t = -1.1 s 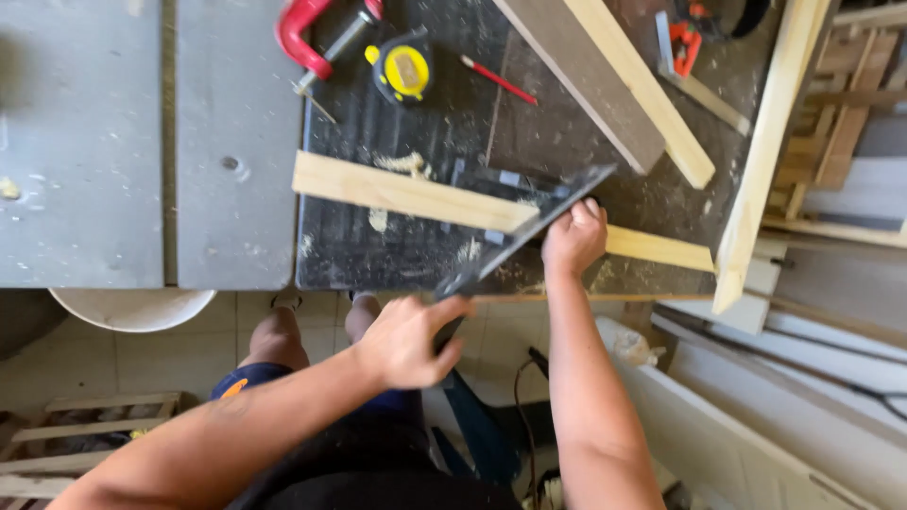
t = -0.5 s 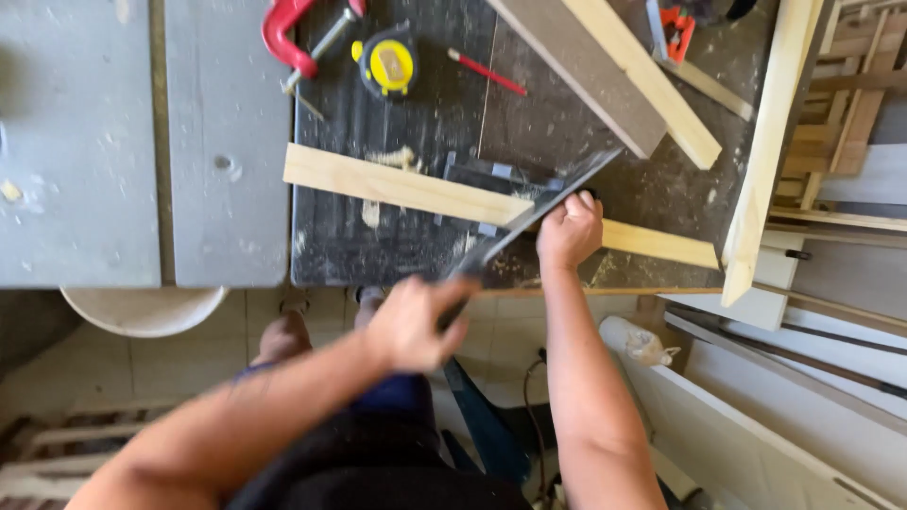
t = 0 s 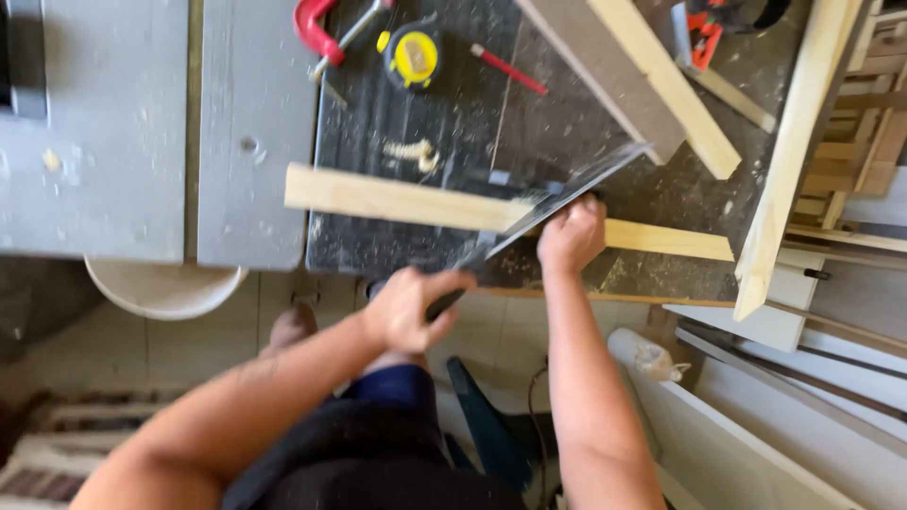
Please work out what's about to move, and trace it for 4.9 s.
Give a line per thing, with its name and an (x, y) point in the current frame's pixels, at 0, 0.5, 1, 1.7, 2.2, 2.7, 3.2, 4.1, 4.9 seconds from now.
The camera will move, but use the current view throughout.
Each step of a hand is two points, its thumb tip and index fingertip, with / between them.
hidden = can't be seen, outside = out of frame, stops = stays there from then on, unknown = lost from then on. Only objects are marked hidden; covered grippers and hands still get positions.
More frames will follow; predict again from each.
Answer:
hand saw with black handle: (527, 227) (528, 235) (537, 224) (526, 218) (520, 216) (526, 222) (547, 214) (513, 219) (483, 231)
light pine strip with angled end: (505, 217) (552, 229) (542, 227) (531, 223) (535, 218) (562, 223) (548, 223) (520, 220) (496, 208)
left hand: (454, 312)/(476, 284) (452, 322)/(468, 288) (471, 309)/(477, 286) (442, 296)/(456, 276) (434, 289)/(446, 266) (453, 299)/(458, 277) (465, 286)/(484, 265) (439, 310)/(464, 281) (416, 332)/(436, 303)
right hand: (567, 211)/(568, 210) (616, 199)/(617, 195) (573, 184)/(578, 196) (590, 185)/(581, 185) (594, 183)/(590, 182) (555, 212)/(558, 218) (554, 230)/(559, 229) (542, 217)/(547, 222) (550, 208)/(548, 208)

